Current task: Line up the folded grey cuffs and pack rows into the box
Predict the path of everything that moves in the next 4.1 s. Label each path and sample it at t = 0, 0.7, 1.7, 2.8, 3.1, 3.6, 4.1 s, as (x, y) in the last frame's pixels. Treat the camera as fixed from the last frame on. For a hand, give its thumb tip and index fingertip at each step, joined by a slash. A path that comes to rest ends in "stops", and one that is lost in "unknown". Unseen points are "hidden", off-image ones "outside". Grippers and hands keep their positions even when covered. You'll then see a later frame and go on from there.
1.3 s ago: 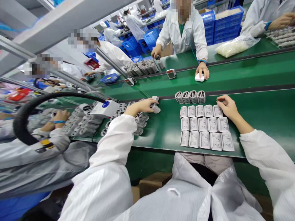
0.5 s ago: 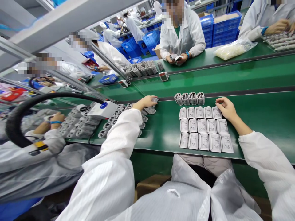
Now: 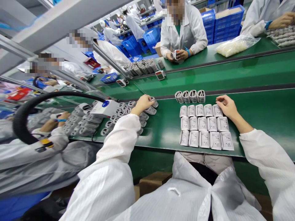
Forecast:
right hand: (215, 102)/(216, 99) (216, 105)/(220, 107) (221, 100)/(224, 106) stops

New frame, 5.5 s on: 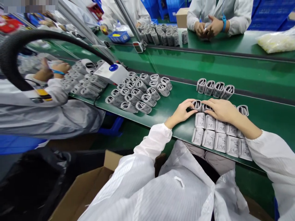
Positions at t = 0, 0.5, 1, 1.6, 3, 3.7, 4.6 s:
folded grey cuff: (197, 106) (157, 95) stops
row of three folded grey cuffs: (217, 108) (229, 107) (222, 106) (219, 107) stops
folded grey cuff: (242, 110) (259, 111) (246, 110) (240, 113) stops
left hand: (196, 111)/(192, 109) (161, 97)/(156, 96) (208, 112)/(210, 99) (207, 105)/(208, 97) (207, 106)/(208, 98) (207, 106)/(208, 98) (205, 104)/(206, 98)
right hand: (205, 109)/(202, 102) (223, 107)/(223, 94) (239, 115)/(243, 104) (238, 109)/(242, 108) stops

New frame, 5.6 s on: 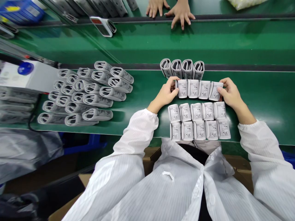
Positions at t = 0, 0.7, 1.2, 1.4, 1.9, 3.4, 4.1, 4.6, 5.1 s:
right hand: (214, 88)/(219, 86) (213, 88)/(218, 86) (214, 88)/(218, 86) (214, 88)/(218, 86) (213, 88)/(218, 86) (213, 88)/(218, 86) (217, 88)/(220, 86) (215, 88)/(218, 86) (218, 83)/(217, 86)

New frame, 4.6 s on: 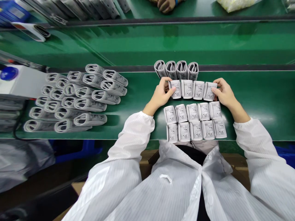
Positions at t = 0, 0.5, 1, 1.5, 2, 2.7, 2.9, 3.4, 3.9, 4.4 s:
folded grey cuff: (210, 91) (209, 91) (210, 92) (210, 92) (210, 92) (210, 92) (210, 93) (215, 89) (161, 103) (117, 114)
left hand: (175, 89)/(172, 83) (175, 90)/(172, 83) (177, 91)/(173, 83) (177, 91)/(173, 83) (177, 91)/(173, 83) (177, 92)/(173, 84) (176, 92)/(173, 83) (178, 93)/(171, 86) (183, 103)/(177, 83) (127, 111)/(118, 110)
right hand: (210, 89)/(212, 86) (213, 83)/(212, 86) (206, 93)/(212, 87) (215, 82)/(212, 86) (205, 96)/(211, 87) (207, 92)/(212, 90) (213, 85)/(212, 90) (216, 87)/(219, 87) unknown

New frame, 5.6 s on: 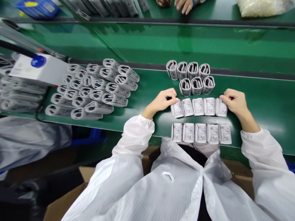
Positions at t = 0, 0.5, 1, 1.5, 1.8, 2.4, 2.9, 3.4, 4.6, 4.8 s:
left hand: (180, 102)/(173, 104) (178, 97)/(178, 98) (179, 96)/(176, 97) (180, 96)/(175, 98) (180, 95)/(175, 97) (180, 96)/(175, 98) (176, 94)/(172, 96) (181, 100)/(173, 99) (178, 95)/(171, 97) (179, 95)/(171, 96)
right hand: (218, 96)/(230, 103) (233, 89)/(236, 101) (232, 89)/(233, 101) (232, 89)/(235, 102) (232, 89)/(235, 102) (232, 89)/(235, 102) (230, 88)/(235, 102) stops

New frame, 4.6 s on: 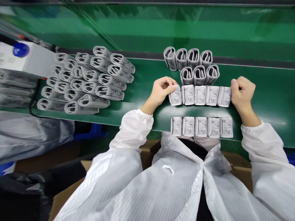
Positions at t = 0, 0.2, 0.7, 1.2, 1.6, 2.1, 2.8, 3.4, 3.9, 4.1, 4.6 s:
right hand: (233, 79)/(237, 93) (233, 79)/(237, 93) (234, 80)/(237, 93) (234, 80)/(237, 93) (234, 80)/(237, 93) (234, 81)/(237, 93) (236, 80)/(237, 92) (234, 80)/(236, 92) (233, 83)/(231, 93) (226, 85)/(228, 93) (225, 87)/(228, 93)

